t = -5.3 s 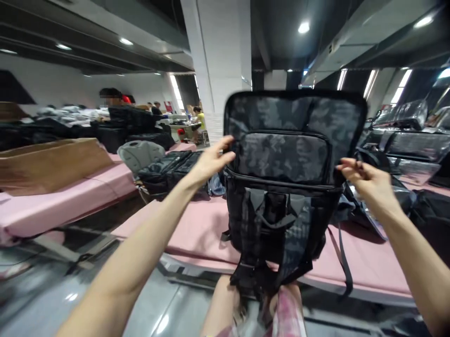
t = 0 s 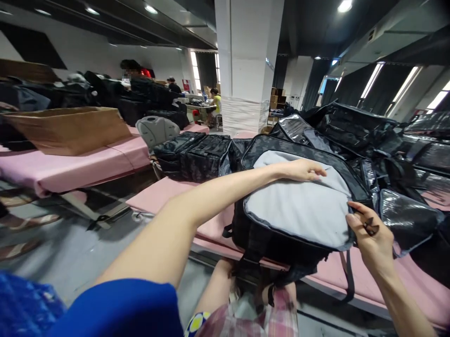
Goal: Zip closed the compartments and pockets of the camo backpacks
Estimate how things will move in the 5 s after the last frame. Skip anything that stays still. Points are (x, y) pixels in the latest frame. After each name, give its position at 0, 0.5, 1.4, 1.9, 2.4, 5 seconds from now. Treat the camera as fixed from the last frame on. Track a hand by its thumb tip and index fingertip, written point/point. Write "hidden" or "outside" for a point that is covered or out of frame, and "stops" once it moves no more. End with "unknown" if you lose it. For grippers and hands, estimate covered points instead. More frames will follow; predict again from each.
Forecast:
camo backpack: (299, 206) (302, 206) (303, 212) (301, 204) (304, 203) (302, 220)
black thread snips: (370, 226) (363, 222) (373, 242) (350, 245) (331, 235) hidden
left hand: (315, 183)/(323, 184) (283, 200)/(287, 186) (244, 176)/(258, 180) (302, 242)/(306, 226) (304, 227)/(311, 230) (241, 200)/(235, 189)
right hand: (347, 214)/(348, 205) (344, 215)/(353, 206) (350, 228)/(360, 233) (341, 243)/(347, 233) (322, 235)/(326, 226) (353, 219)/(353, 211)

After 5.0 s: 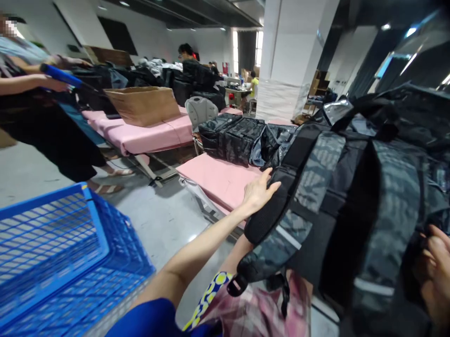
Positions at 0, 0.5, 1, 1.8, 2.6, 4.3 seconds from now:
camo backpack: (345, 220) (322, 224) (322, 225) (323, 228) stops
black thread snips: hidden (388, 235) (375, 251) (343, 288) (329, 281) (361, 249)
left hand: (277, 185)/(272, 173) (282, 191)/(280, 184) unknown
right hand: (419, 236)/(419, 227) (378, 219)/(375, 223) unknown

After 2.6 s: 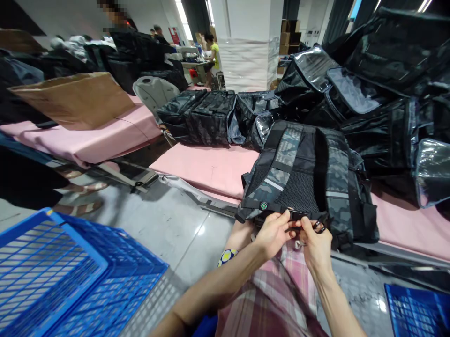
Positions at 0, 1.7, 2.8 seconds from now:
camo backpack: (306, 183) (308, 182) (302, 223)
black thread snips: (318, 226) (343, 191) (361, 280)
left hand: (292, 212)/(293, 219) (272, 188)/(269, 180) unknown
right hand: (303, 219)/(302, 229) (331, 190)/(338, 186) (343, 269)/(342, 254)

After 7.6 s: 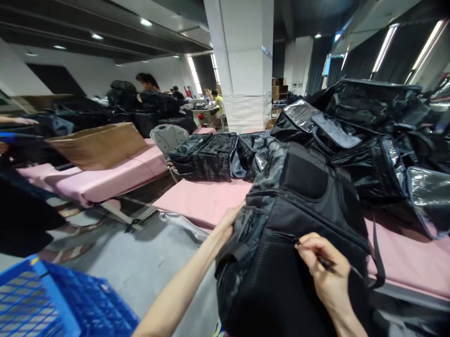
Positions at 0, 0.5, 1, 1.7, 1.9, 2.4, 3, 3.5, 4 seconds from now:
camo backpack: (299, 239) (305, 250) (309, 240) (304, 239) (304, 240) (304, 241) (297, 237) (295, 235) (297, 232)
black thread snips: (320, 259) (395, 227) (349, 208) (341, 209) (339, 211) (339, 207) (340, 203) (338, 202) (335, 199)
right hand: (302, 252)/(301, 257) (381, 219)/(374, 213) (355, 212)/(356, 206) (347, 213)/(348, 208) (345, 216)/(346, 211) (345, 211)/(347, 208) (343, 207)/(344, 204) (342, 208)/(343, 203) (344, 205)/(345, 201)

